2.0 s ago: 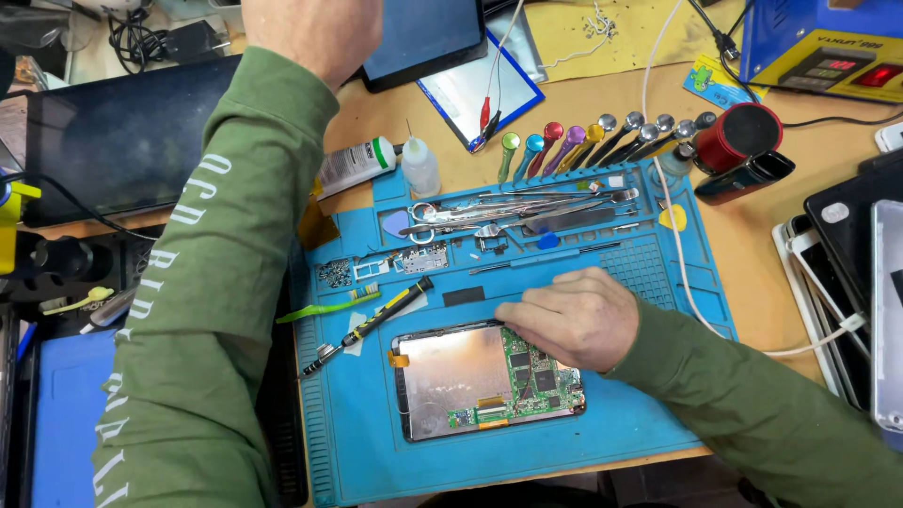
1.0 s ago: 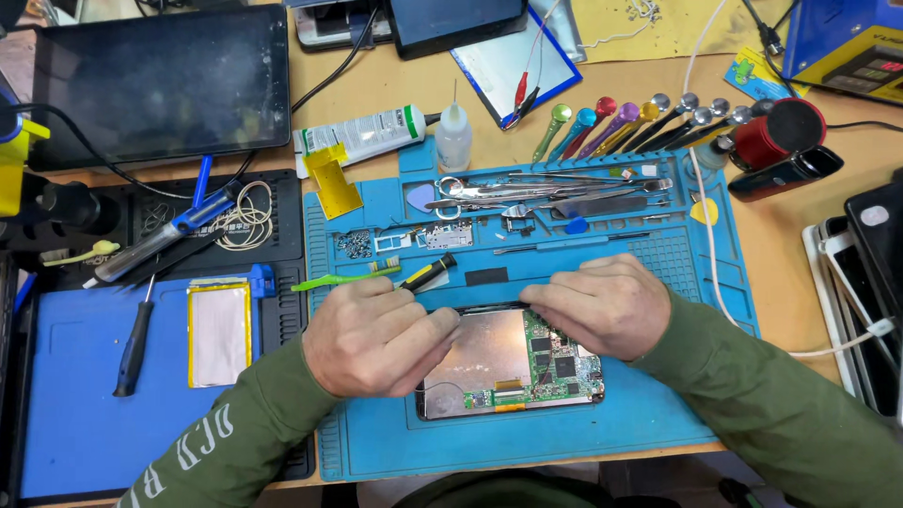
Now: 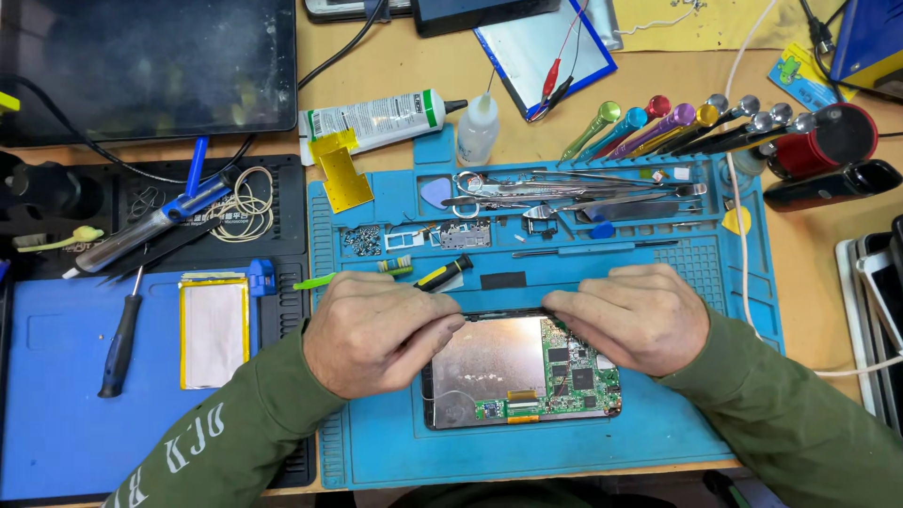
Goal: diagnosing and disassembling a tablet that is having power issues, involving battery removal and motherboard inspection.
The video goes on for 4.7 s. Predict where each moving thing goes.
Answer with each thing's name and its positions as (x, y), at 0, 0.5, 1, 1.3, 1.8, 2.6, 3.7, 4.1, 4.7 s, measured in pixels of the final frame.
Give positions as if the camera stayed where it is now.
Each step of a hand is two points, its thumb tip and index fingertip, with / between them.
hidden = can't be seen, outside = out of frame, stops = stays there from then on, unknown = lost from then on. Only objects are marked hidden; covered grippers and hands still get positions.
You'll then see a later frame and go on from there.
left hand: (455, 317)/(462, 313) (457, 319)/(465, 319) (457, 322)/(462, 320) (459, 322)/(463, 322) (456, 322)/(459, 320) (456, 322)/(456, 320) (428, 282)/(430, 280) (428, 291)/(417, 277) (418, 296)/(416, 285)

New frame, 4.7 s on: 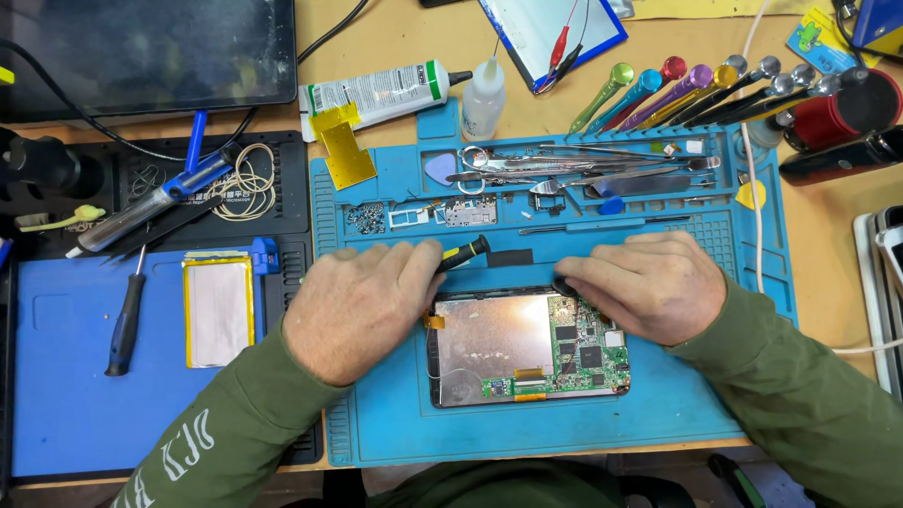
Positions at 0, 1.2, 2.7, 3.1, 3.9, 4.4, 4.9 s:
black and yellow precision screwdriver: (449, 258) (509, 257) (506, 257) (506, 261) (498, 254) stops
left hand: (427, 274)/(426, 263) (438, 249)/(432, 257) (436, 257)/(447, 261) (446, 250)/(444, 266) (443, 253)/(438, 256) (450, 249)/(449, 257) (445, 248)/(439, 253)
right hand: (571, 273)/(559, 267) (586, 261)/(582, 233) (577, 262)/(573, 233) (571, 265)/(572, 241) (570, 265)/(561, 239) stops

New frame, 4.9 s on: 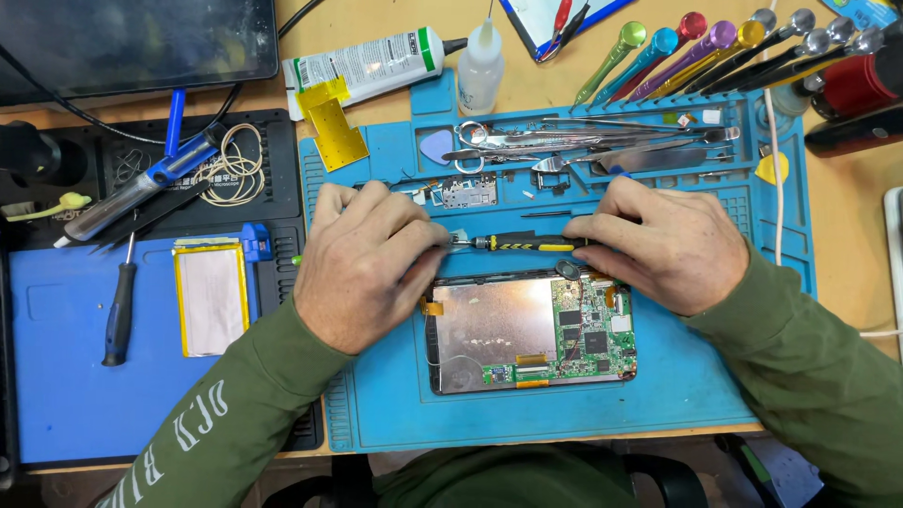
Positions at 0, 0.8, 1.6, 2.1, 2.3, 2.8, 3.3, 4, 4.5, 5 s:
left hand: (445, 235)/(439, 241) (457, 237)/(444, 227) (460, 241)/(449, 235) (444, 240)/(436, 250) (442, 242)/(432, 251) (451, 254)/(415, 242) (455, 249)/(425, 251) (463, 252)/(464, 234) (462, 246)/(450, 246) (461, 248)/(444, 253)
right hand: (579, 250)/(570, 223) (580, 249)/(569, 220) (575, 253)/(577, 230) (576, 253)/(577, 234) (576, 256)/(576, 233) (578, 257)/(573, 235) (575, 261)/(579, 237) (576, 256)/(579, 238) (576, 252)/(574, 233) (577, 256)/(571, 232)

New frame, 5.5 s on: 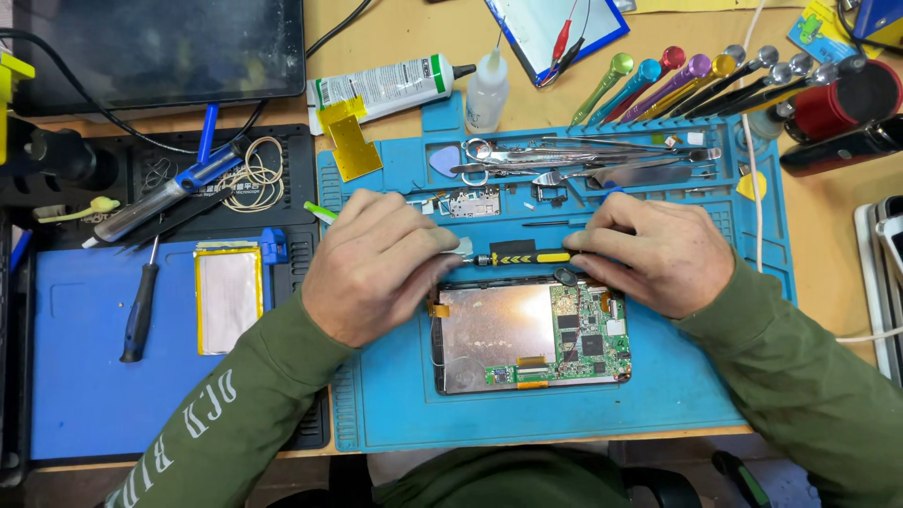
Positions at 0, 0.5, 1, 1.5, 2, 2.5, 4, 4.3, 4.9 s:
green toothbrush: (323, 213) (323, 213) (352, 227) (372, 236) (524, 339) (646, 352) (662, 331) (647, 337) (621, 366)
small black wired speaker: (566, 277) (567, 282) (586, 292) (596, 283) (527, 325) hidden hidden hidden hidden
left hand: (466, 252)/(450, 244) (469, 279)/(462, 281) (422, 227)/(414, 229) (359, 236)/(362, 217) (476, 313)/(460, 305) (586, 303)/(566, 319) (601, 332)/(559, 357) (591, 328)/(555, 353) (578, 332)/(539, 363)
right hand: (576, 259)/(570, 238) (568, 295)/(574, 268) (592, 289)/(595, 304) (591, 285)/(599, 285) (563, 320)/(537, 309) (616, 241)/(575, 241) stops

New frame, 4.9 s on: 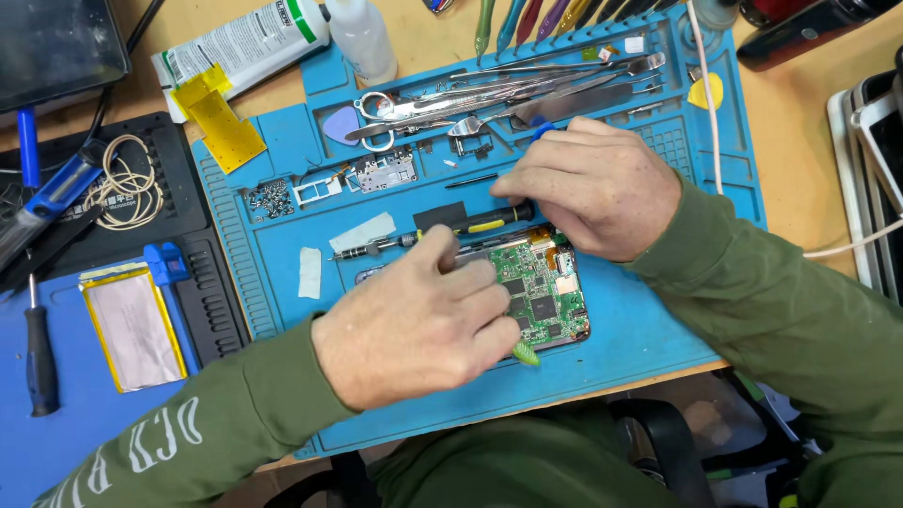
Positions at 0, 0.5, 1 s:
green toothbrush: (519, 349) (487, 262) (465, 358)
left hand: (506, 296)/(465, 338) (458, 218)/(425, 269) (445, 346)/(421, 390)

